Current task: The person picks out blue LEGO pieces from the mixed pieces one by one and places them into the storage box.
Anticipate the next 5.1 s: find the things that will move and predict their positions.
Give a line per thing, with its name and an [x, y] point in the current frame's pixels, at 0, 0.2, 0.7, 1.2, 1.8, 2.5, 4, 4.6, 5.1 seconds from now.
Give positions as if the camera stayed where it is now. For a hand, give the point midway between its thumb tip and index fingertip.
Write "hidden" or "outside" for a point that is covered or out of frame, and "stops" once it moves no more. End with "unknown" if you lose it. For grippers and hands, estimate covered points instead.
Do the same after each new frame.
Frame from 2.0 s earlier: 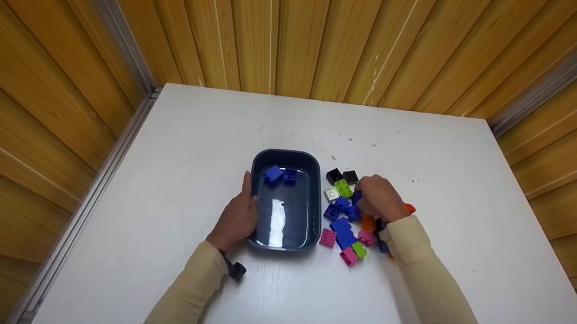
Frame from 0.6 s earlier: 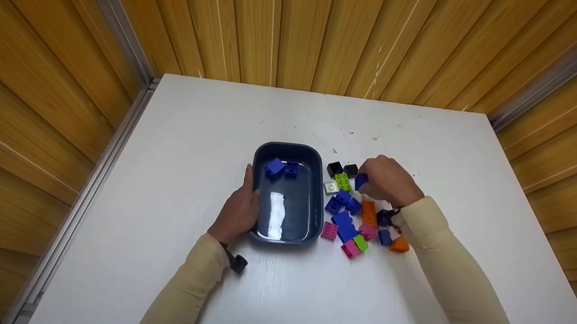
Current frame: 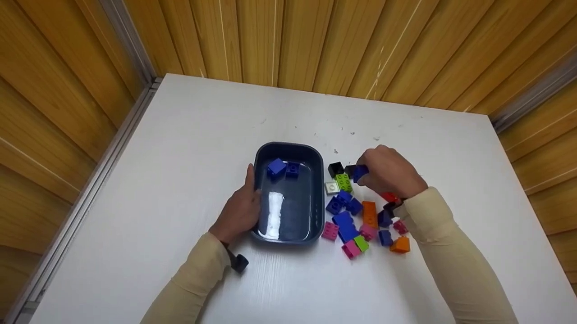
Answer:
blue square LEGO brick: [360, 173] [357, 172] [347, 168] [333, 166] [319, 165] [308, 165] [287, 165] [279, 165] [274, 164]
right hand: [362, 181] [361, 180] [351, 178] [343, 174] [327, 174] [317, 172] [298, 171] [293, 169] [288, 169]

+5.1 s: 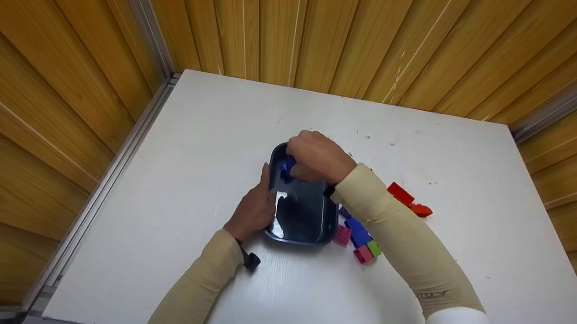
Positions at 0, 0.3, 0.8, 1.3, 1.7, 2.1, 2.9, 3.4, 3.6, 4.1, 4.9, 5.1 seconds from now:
blue square LEGO brick: [290, 165] [288, 163] [288, 163] [287, 164] [287, 165] [287, 167] [285, 170] [285, 171] [285, 172] [285, 173] [285, 176] [285, 178]
right hand: [304, 170] [302, 170] [298, 171] [297, 173] [296, 174] [297, 175] [297, 177] [296, 180] [295, 181] [292, 183] stops

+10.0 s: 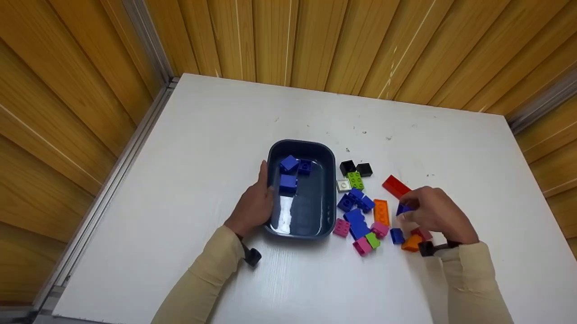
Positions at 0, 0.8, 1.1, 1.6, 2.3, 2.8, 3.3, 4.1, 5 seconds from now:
small blue LEGO brick: [403, 210] [405, 207] [406, 205] [410, 201] [411, 197] [403, 196] [395, 195] [380, 193] [361, 188]
right hand: [402, 218] [404, 214] [405, 212] [407, 209] [408, 204] [402, 203] [394, 204] [378, 200] [360, 195]

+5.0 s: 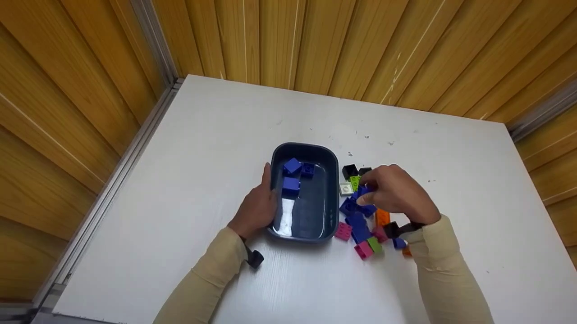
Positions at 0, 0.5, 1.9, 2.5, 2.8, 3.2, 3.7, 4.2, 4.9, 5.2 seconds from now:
small blue LEGO brick: [364, 192] [354, 190] [325, 182] [317, 179] [315, 177] stops
right hand: [362, 199] [352, 198] [321, 190] [314, 186] [312, 184] stops

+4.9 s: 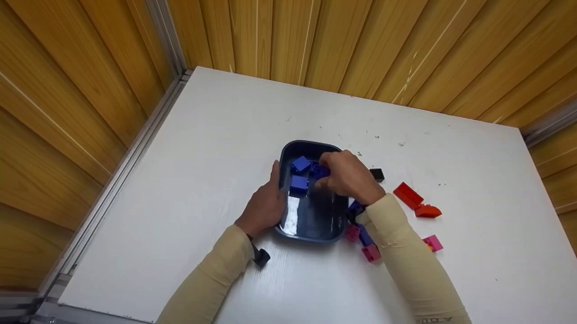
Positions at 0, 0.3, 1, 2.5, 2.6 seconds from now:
small blue LEGO brick: [323, 172] [322, 173] [321, 175] [311, 181] [311, 182]
right hand: [322, 179] [321, 180] [321, 183] [318, 193] [317, 193]

